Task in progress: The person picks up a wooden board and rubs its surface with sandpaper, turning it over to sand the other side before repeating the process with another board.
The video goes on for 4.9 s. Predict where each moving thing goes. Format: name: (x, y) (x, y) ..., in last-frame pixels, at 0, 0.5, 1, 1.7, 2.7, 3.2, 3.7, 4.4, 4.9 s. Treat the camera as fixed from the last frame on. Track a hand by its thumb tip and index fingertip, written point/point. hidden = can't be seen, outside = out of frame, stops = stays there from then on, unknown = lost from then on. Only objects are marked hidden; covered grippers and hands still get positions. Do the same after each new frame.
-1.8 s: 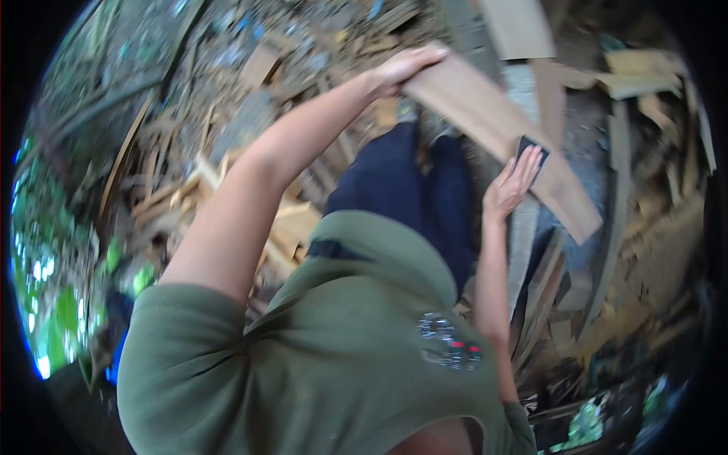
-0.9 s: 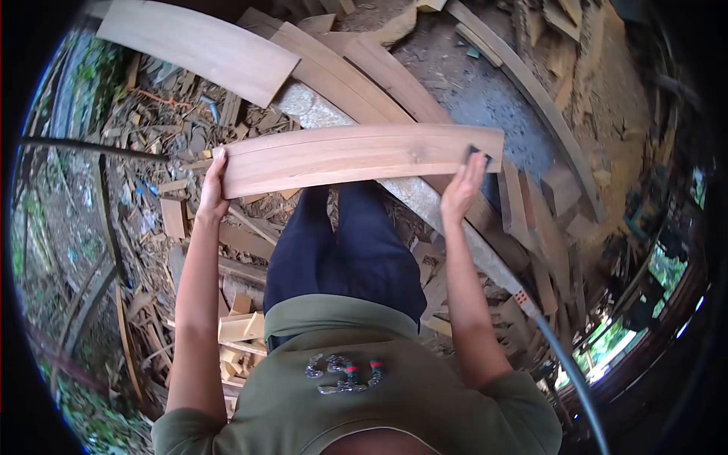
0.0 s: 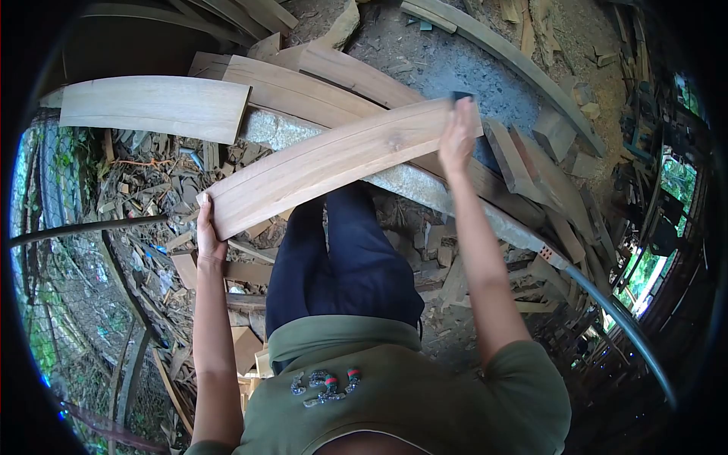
dark sandpaper sheet: (462, 101) (471, 99) (453, 130) (251, 207) (392, 127) (491, 107) (483, 96) (338, 83) (273, 85)
pale wooden board with knot: (339, 157) (333, 158) (341, 154) (319, 163) (312, 166) (344, 156) (347, 159) (159, 107) (156, 102)
left hand: (204, 197)/(215, 190) (205, 197)/(217, 190) (205, 193)/(217, 184) (195, 196)/(219, 181) (209, 195)/(220, 189) (207, 195)/(217, 190) (205, 203)/(217, 198) (54, 126)/(60, 122) (86, 112)/(86, 124)
right hand: (451, 115)/(459, 99) (460, 110)/(467, 97) (441, 147)/(450, 130) (264, 220)/(244, 205) (387, 148)/(389, 125) (483, 112)/(488, 104) (484, 100)/(476, 103) (336, 92)/(328, 99) (257, 97)/(267, 100)

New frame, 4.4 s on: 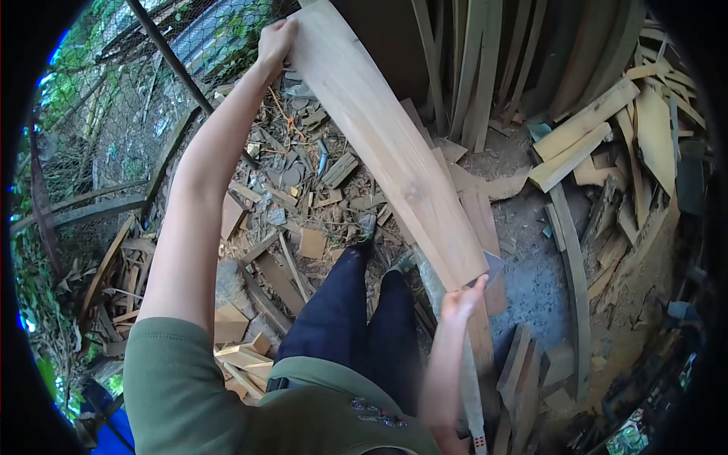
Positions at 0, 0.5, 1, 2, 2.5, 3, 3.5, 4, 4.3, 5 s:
dark sandpaper sheet: (491, 267) (469, 241) (491, 284) (472, 313) (478, 311) (482, 313) (545, 328) (486, 300) (484, 301) (454, 312)
pale wooden board with knot: (392, 154) (387, 138) (412, 212) stops
wooden board with green mark: (487, 233) (487, 233) (487, 233) (492, 256) (498, 258) (512, 288) (514, 334) (426, 330) (420, 332) (425, 325)
left hand: (296, 18)/(298, 20) (323, 47)/(305, 50) (481, 127)/(486, 101) (473, 231)/(484, 221) (478, 233)/(486, 228) (497, 273)/(500, 265) (469, 346)/(465, 318) (367, 327)/(361, 299) (344, 320)/(347, 305) (337, 301)/(347, 299)
right hand: (487, 274)/(474, 266) (457, 241)/(452, 238) (483, 294)/(491, 290) (466, 321)/(468, 320) (473, 318)/(474, 316) (474, 322)/(478, 319) (532, 339)/(547, 330) (472, 313)/(489, 298) (473, 311)/(485, 297) (443, 322)/(450, 310)

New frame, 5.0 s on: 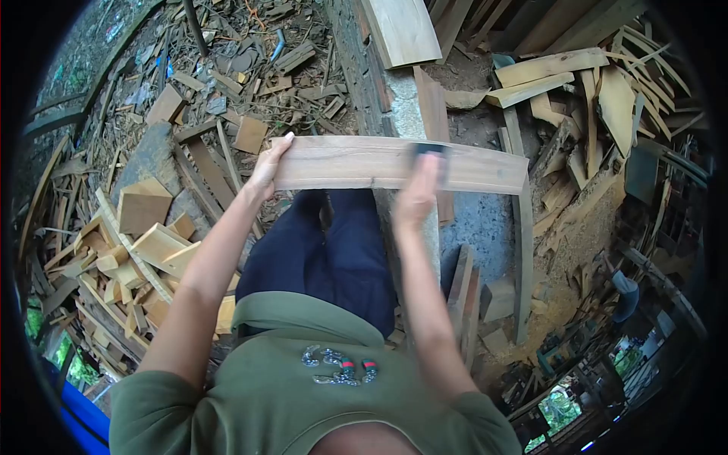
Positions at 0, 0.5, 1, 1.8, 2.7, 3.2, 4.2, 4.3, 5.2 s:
dark sandpaper sheet: (429, 158) (449, 159) (474, 167) (501, 174) (447, 180) (428, 165) (368, 165) (365, 175) (471, 158)
left hand: (290, 135)/(298, 145) (290, 135)/(297, 144) (284, 134)/(291, 141) (288, 133)/(296, 139) (264, 133)/(302, 148) (268, 134)/(305, 142) (291, 148)/(300, 151) stops
right hand: (416, 171)/(425, 156) (441, 173)/(447, 157) (469, 180)/(477, 164) (486, 181)/(498, 175) (434, 194)/(445, 179) (415, 178)/(425, 161) (363, 185)/(367, 159) (371, 192)/(363, 171) (477, 166)/(488, 154)

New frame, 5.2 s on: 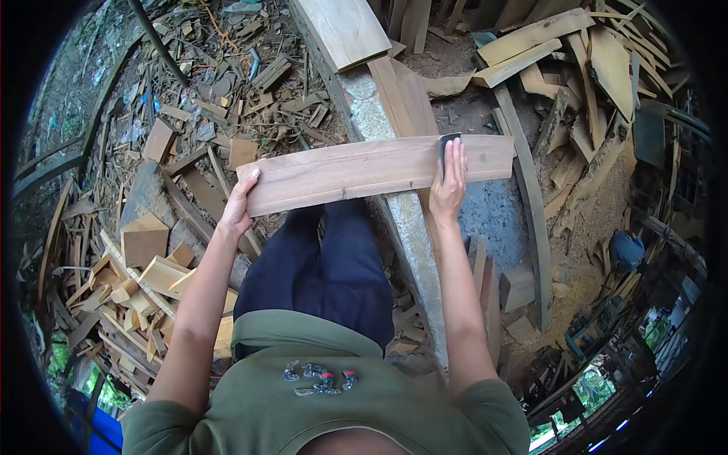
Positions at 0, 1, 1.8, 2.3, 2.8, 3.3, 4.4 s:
dark sandpaper sheet: (448, 149) (475, 161) (305, 208) (272, 200) (339, 163) (283, 177) (247, 223)
wooden board with green mark: (381, 167) (374, 167) (366, 170) (361, 173) (370, 171) (356, 176) (336, 194)
left hand: (256, 169)/(265, 166) (256, 170)/(265, 161) (241, 163)/(267, 160) (230, 165)/(264, 160) (246, 168)/(266, 161) (232, 168)/(263, 160) (227, 178)/(264, 170)
right hand: (456, 157)/(467, 141) (464, 171)/(475, 158) (326, 221)/(305, 197) (289, 215)/(270, 193) (341, 187)/(338, 156) (292, 195)/(278, 167) (263, 236)/(245, 214)

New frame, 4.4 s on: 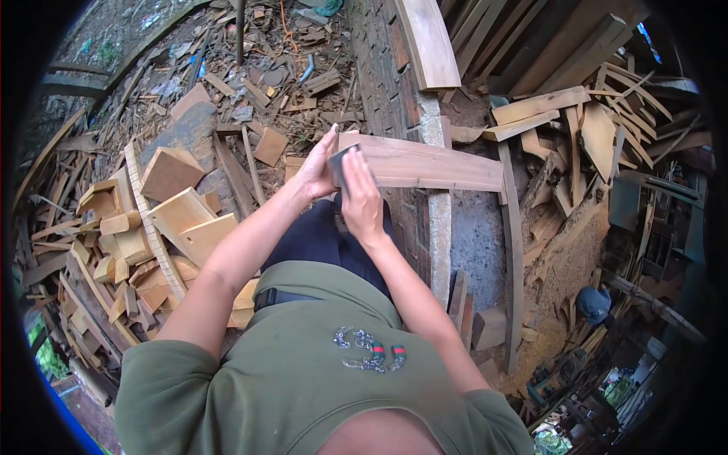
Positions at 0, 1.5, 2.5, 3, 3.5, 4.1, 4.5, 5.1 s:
dark sandpaper sheet: (344, 165) (386, 180) (452, 176) (439, 183) (469, 187) (496, 187) (505, 183) (486, 171)
left hand: (334, 126)/(363, 133) (360, 146)/(369, 145) (351, 149)/(347, 155) stops
right hand: (352, 181)/(348, 155) (390, 197)/(387, 173) (444, 190)/(455, 175) (443, 196)/(449, 180) (468, 200)/(475, 183) (491, 191)/(497, 189) (499, 186)/(506, 186) (480, 176)/(490, 169)

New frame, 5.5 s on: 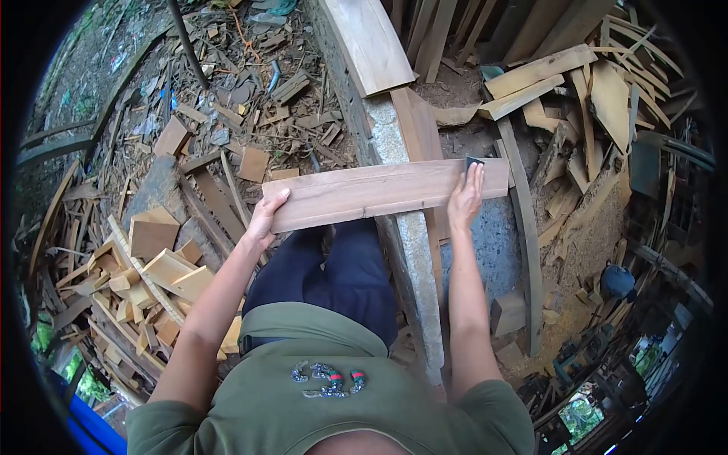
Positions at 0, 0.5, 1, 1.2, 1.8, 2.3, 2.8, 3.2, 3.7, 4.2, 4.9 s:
dark sandpaper sheet: (473, 166) (456, 171) (431, 173) (375, 176) (304, 211) (345, 212) (429, 192) (525, 193) (521, 187) (465, 180) (403, 87)
wooden board with green mark: (387, 190) (385, 190) (382, 192) (395, 190) (376, 196) (373, 195) (378, 194) (398, 187) (400, 190) (378, 51) (333, 3)
left hand: (286, 190)/(292, 194) (286, 190)/(290, 189) (266, 180)/(286, 182) (261, 178)/(289, 179) (258, 179)/(294, 182) (259, 178)/(293, 181) (285, 189)/(295, 192) (283, 187)/(291, 191) (277, 180)/(280, 188) outside outside
right hand: (469, 173)/(482, 163) (447, 181)/(460, 164) (418, 194)/(418, 168) (377, 200)/(381, 170) (323, 226)/(310, 200) (361, 224)/(363, 200) (421, 202)/(432, 186) (528, 187)/(521, 196) (526, 181)/(520, 182) (473, 180)/(456, 169) (414, 77)/(388, 90)

